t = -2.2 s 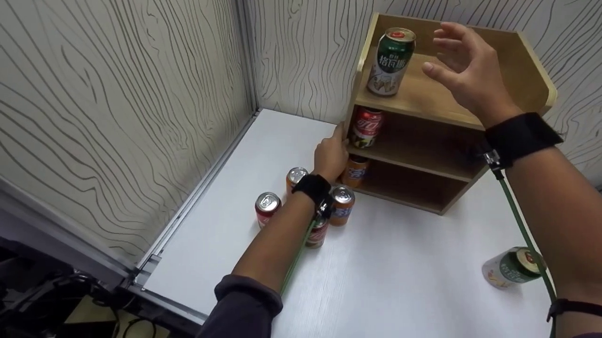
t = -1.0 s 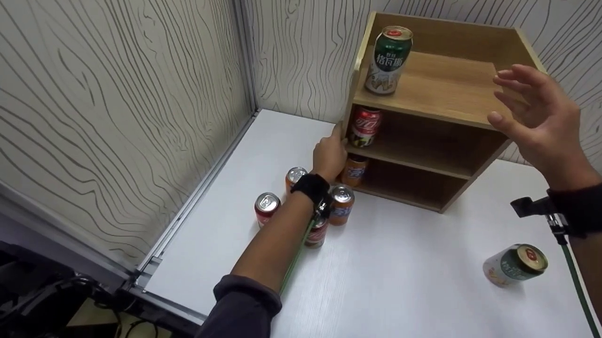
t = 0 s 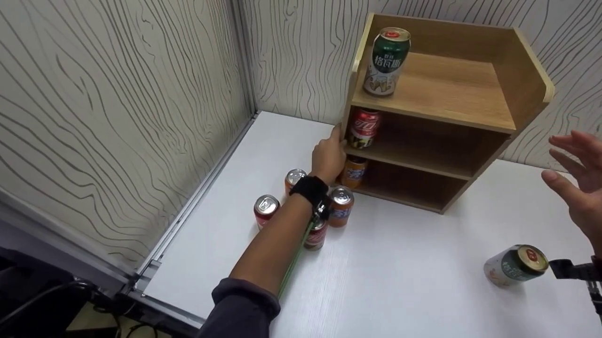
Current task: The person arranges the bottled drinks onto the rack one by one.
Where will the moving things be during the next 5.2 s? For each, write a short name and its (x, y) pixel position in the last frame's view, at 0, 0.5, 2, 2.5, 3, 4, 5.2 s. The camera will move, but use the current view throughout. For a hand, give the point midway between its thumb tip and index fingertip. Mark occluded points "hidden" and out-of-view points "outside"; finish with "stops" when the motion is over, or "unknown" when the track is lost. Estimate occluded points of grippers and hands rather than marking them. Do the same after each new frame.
right hand: (557, 159) (560, 209) (563, 253) (558, 256) (553, 259) (530, 265) (535, 265)

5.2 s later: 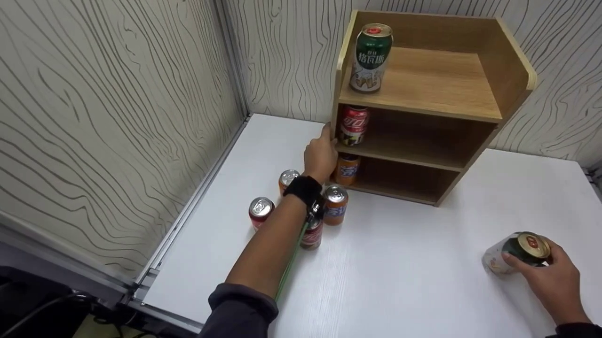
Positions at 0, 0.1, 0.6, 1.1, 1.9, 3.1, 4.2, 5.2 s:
green and white drink can: (515, 253) (517, 252) (527, 245) (529, 236) (538, 215) (546, 178) (532, 123) (511, 79)
right hand: (530, 252) (532, 251) (538, 245) (539, 233) (552, 212) (560, 174) (544, 114) (522, 67)

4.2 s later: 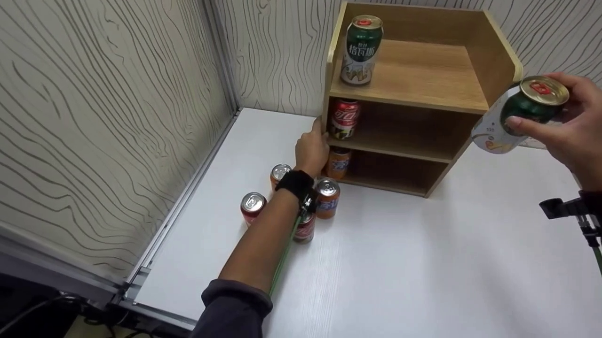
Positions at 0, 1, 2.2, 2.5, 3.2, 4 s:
green and white drink can: (518, 115) (498, 71) (443, 46) (438, 44) (425, 46) (423, 48)
right hand: (530, 105) (509, 60) (453, 36) (449, 34) (436, 34) (433, 38)

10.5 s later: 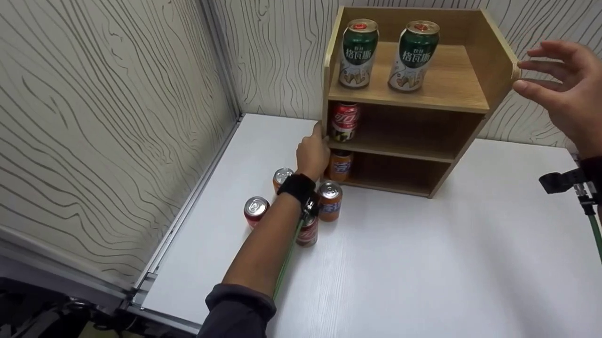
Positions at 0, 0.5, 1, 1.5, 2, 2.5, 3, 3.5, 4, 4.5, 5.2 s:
left hand: (333, 139) (333, 138) (333, 138) (333, 138) (334, 138) (334, 137) (333, 137) (330, 134) (326, 159) (327, 182) (323, 216)
right hand: (532, 73) (541, 112) (511, 150) (478, 171) (456, 170) stops

